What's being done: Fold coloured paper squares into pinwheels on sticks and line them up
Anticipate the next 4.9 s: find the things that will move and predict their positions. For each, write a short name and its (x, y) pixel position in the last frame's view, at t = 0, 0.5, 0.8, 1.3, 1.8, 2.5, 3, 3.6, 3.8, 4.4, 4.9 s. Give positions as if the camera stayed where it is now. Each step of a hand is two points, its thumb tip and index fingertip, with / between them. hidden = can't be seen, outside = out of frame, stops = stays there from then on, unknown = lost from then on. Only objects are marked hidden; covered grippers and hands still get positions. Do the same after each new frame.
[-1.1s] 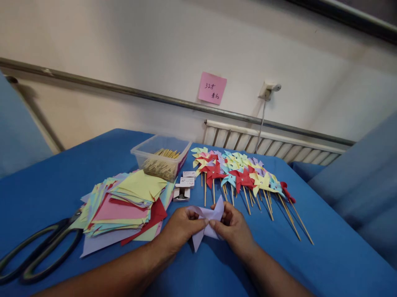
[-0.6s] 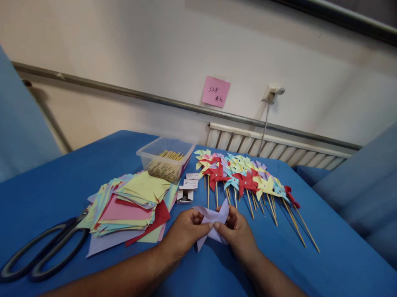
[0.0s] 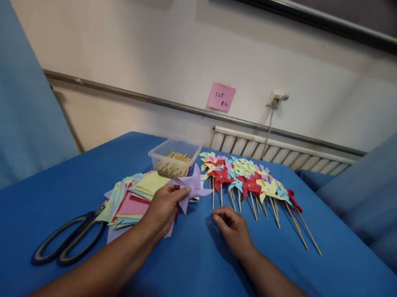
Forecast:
purple paper pinwheel: (192, 187) (184, 184) (184, 183) (185, 184) (184, 185) (200, 204) (202, 205) stops
left hand: (194, 190)/(192, 189) (185, 185)/(184, 183) (184, 185)/(183, 183) (185, 187)/(185, 186) (185, 186)/(184, 185) (202, 204)/(199, 204) (203, 205)/(198, 207) (203, 205)/(197, 206) (203, 205)/(198, 206) (204, 206)/(201, 206) (206, 207)/(203, 206)
right hand: (215, 217)/(212, 216) (194, 196)/(190, 196) (191, 194)/(187, 188) (193, 193)/(188, 185) (196, 189)/(194, 188) (217, 216)/(216, 218) (217, 218)/(217, 218) (223, 213)/(221, 215) (222, 218)/(221, 219) (224, 220)/(223, 222) (225, 220)/(222, 220)

